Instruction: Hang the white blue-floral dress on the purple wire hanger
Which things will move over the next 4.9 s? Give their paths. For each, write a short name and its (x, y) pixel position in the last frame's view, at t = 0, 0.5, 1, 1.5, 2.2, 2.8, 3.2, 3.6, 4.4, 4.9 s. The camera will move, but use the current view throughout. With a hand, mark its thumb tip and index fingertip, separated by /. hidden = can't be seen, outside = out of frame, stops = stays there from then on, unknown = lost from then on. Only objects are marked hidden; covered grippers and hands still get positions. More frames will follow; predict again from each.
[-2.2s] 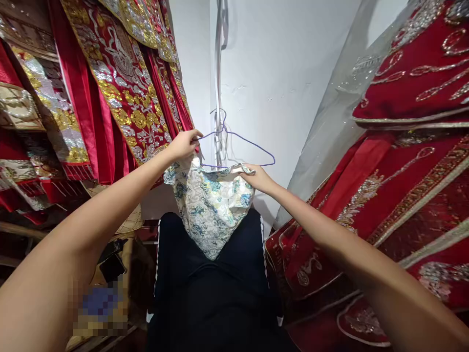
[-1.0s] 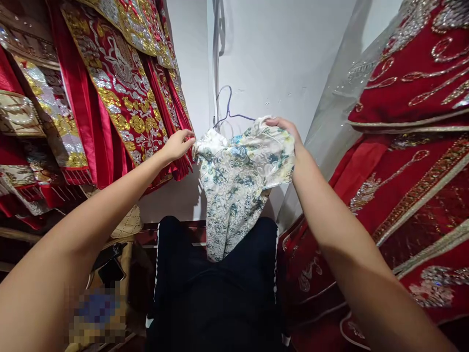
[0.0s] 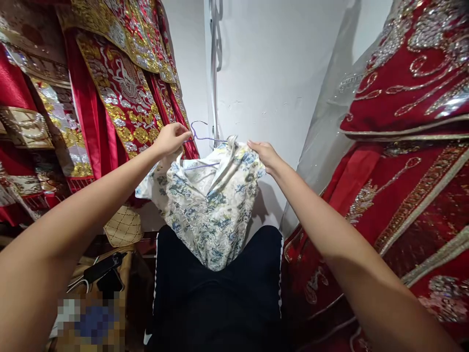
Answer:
white blue-floral dress: (213, 203) (217, 207) (216, 206) (211, 211) (217, 211) (212, 202) (217, 209) (213, 206) (225, 207) (214, 229)
purple wire hanger: (205, 153) (214, 154) (214, 161) stops
left hand: (191, 134)/(188, 135) (198, 159)/(185, 165) (200, 171)/(197, 176) (196, 179)/(192, 185) (212, 207)/(212, 208) (218, 226)/(218, 225) (215, 158)/(217, 153) (214, 164)/(212, 166) (186, 203)/(184, 202) (219, 191)/(215, 195)
right hand: (245, 141)/(246, 151) (260, 149)/(260, 158) (243, 173)/(242, 176) (217, 204)/(219, 204) (214, 203)/(212, 195) (217, 155)/(218, 149) (223, 158)/(223, 152) (220, 171)/(219, 170) (228, 200)/(218, 193) (219, 203)/(211, 198)

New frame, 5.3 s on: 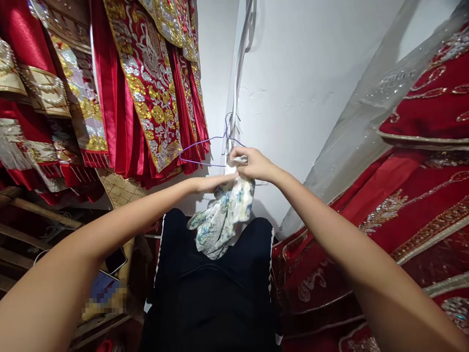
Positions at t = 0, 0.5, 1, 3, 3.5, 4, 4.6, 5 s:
white blue-floral dress: (222, 215) (219, 213) (217, 205) (223, 216) (192, 247) (224, 194) (224, 198) (223, 194)
purple wire hanger: (222, 151) (222, 151) (222, 151) (207, 155) (222, 178) (248, 142) (236, 154) (236, 154)
left hand: (236, 179)/(238, 188) (200, 200)/(188, 200) (198, 160)/(204, 159) (212, 142)/(206, 153) (254, 157)/(255, 157) (188, 157)/(204, 169) (210, 200)/(203, 194) (217, 204)/(213, 196)
right hand: (241, 171)/(232, 163) (243, 172)/(239, 172) (243, 170)/(243, 175) (246, 186)/(239, 186) unknown

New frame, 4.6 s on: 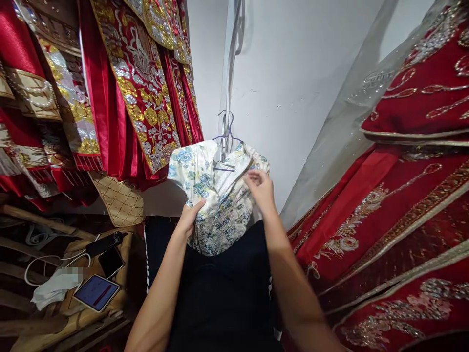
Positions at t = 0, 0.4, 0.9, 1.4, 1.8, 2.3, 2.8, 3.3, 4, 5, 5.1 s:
left hand: (205, 200)/(198, 194) (211, 204)/(208, 196) (215, 210)/(207, 198) (224, 220)/(218, 201) (226, 218)/(222, 206) (227, 219)/(228, 214) (228, 219)/(229, 215) (227, 217)/(228, 214) (223, 213)/(224, 216) (171, 170)/(174, 171) (188, 194)/(187, 196)
right hand: (242, 180)/(244, 176) (219, 204)/(218, 211) (227, 213)/(225, 221) (225, 217)/(220, 222) (242, 202)/(238, 207) (227, 211)/(228, 205) (229, 212)/(229, 212) (232, 205)/(230, 210) (240, 145)/(241, 150) (225, 179)/(227, 184) (228, 188)/(230, 193)

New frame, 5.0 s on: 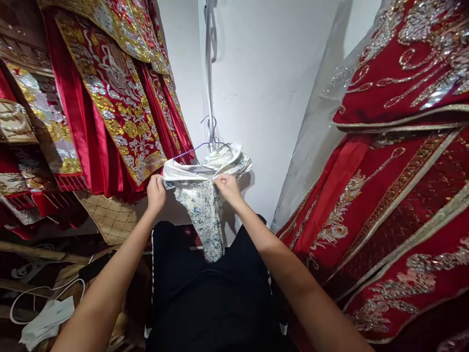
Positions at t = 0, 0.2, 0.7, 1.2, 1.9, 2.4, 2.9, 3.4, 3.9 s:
white blue-floral dress: (207, 196) (216, 201) (213, 224) (213, 210) (222, 208) (211, 208) (213, 210) (216, 208) (213, 211)
left hand: (161, 179)/(165, 180) (181, 201)/(181, 203) (222, 177)/(224, 179) (195, 210)/(190, 214) (186, 189)/(187, 181) (174, 175)/(186, 161) (175, 179)/(186, 161) (183, 184)/(187, 164) (178, 185)/(185, 177)
right hand: (216, 182)/(218, 186) (219, 190)/(223, 195) (211, 202)/(210, 196) (225, 169)/(222, 165) (246, 174)/(245, 176) (243, 181)/(239, 174) (247, 172)/(247, 176) (246, 170)/(246, 174) (239, 171)/(243, 176)

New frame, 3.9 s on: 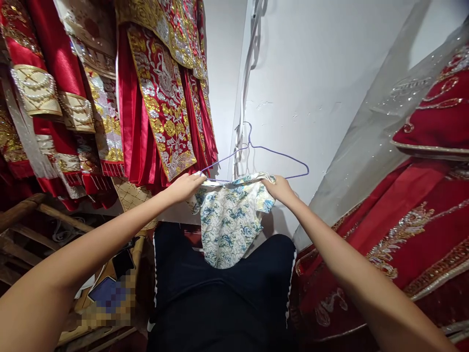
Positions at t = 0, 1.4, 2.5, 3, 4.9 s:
white blue-floral dress: (231, 217) (236, 208) (255, 195) (207, 222) (231, 208)
purple wire hanger: (251, 162) (249, 156) (253, 140) (227, 182) (238, 160)
left hand: (200, 185)/(207, 178) (216, 159)/(223, 159) (228, 143)/(221, 138) (230, 177)/(231, 168) (216, 206)/(215, 201)
right hand: (264, 180)/(267, 187) (284, 172)/(302, 151) (278, 143)/(273, 148) (241, 188)/(240, 179) (226, 206)/(227, 192)

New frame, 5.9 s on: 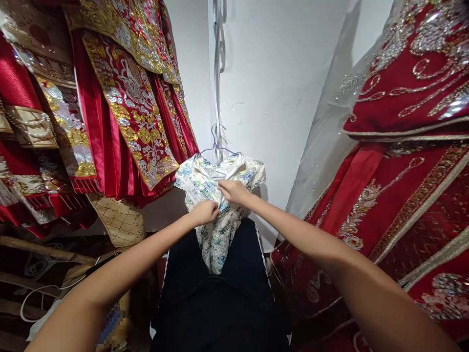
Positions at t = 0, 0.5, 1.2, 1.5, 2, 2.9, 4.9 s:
white blue-floral dress: (218, 205) (219, 203) (215, 205) (210, 203) (225, 205) (217, 226) (228, 199)
left hand: (221, 212)/(216, 217) (230, 199)/(227, 201) (198, 142)/(202, 146) (172, 156)/(174, 160) unknown
right hand: (219, 188)/(219, 190) (224, 155)/(223, 155) (221, 181)/(221, 182) (224, 197)/(226, 197) (230, 204)/(232, 204) (217, 196)/(214, 190) (250, 161)/(247, 163)

